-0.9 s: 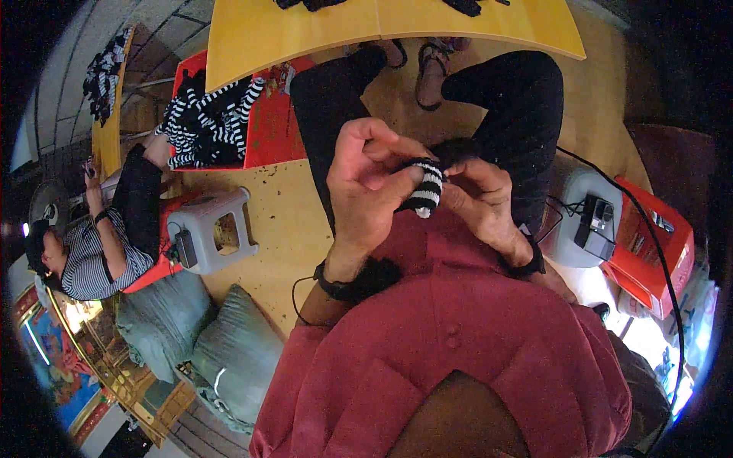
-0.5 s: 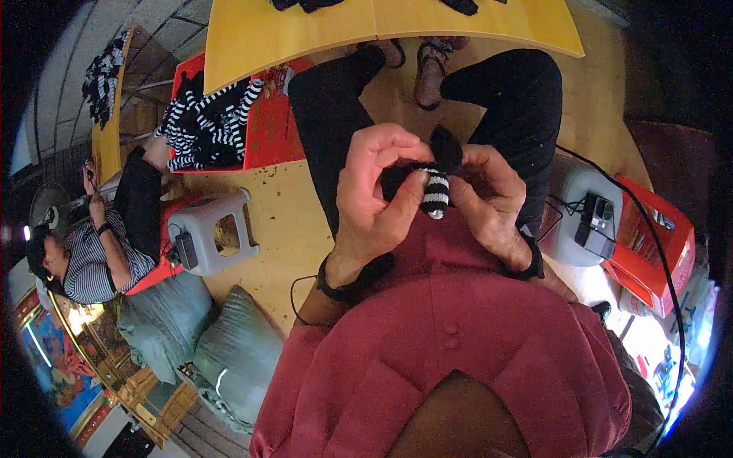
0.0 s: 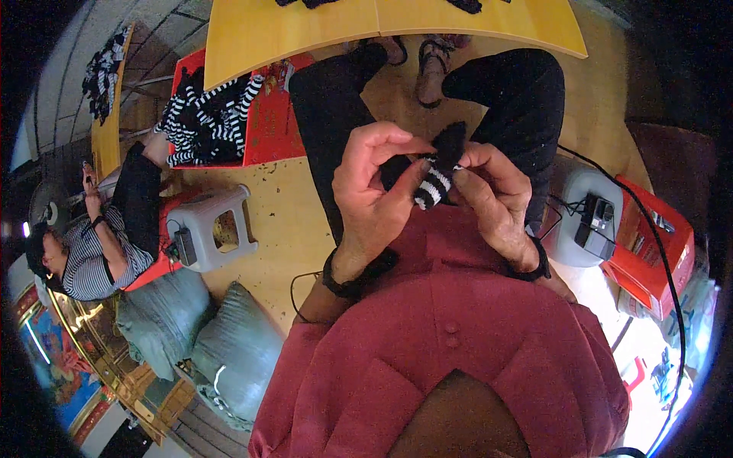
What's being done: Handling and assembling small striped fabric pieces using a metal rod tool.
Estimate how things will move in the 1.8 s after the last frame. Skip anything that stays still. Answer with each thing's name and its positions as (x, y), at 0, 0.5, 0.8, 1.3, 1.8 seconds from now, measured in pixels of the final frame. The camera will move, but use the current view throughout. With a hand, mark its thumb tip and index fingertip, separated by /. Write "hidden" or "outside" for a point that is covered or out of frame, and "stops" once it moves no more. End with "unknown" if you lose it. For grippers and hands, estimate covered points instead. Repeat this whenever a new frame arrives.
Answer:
black and white striped knit piece: (434, 181) (429, 181) (449, 178) (429, 178) (450, 175)
left hand: (423, 163)/(405, 134) (415, 160)/(418, 152) (419, 165)/(424, 159) (422, 150)/(421, 141) (434, 158)/(436, 151)
right hand: (462, 174)/(457, 169) (450, 176)/(453, 167) (454, 162)/(458, 157) (459, 164)/(459, 159) (465, 147)/(464, 143)

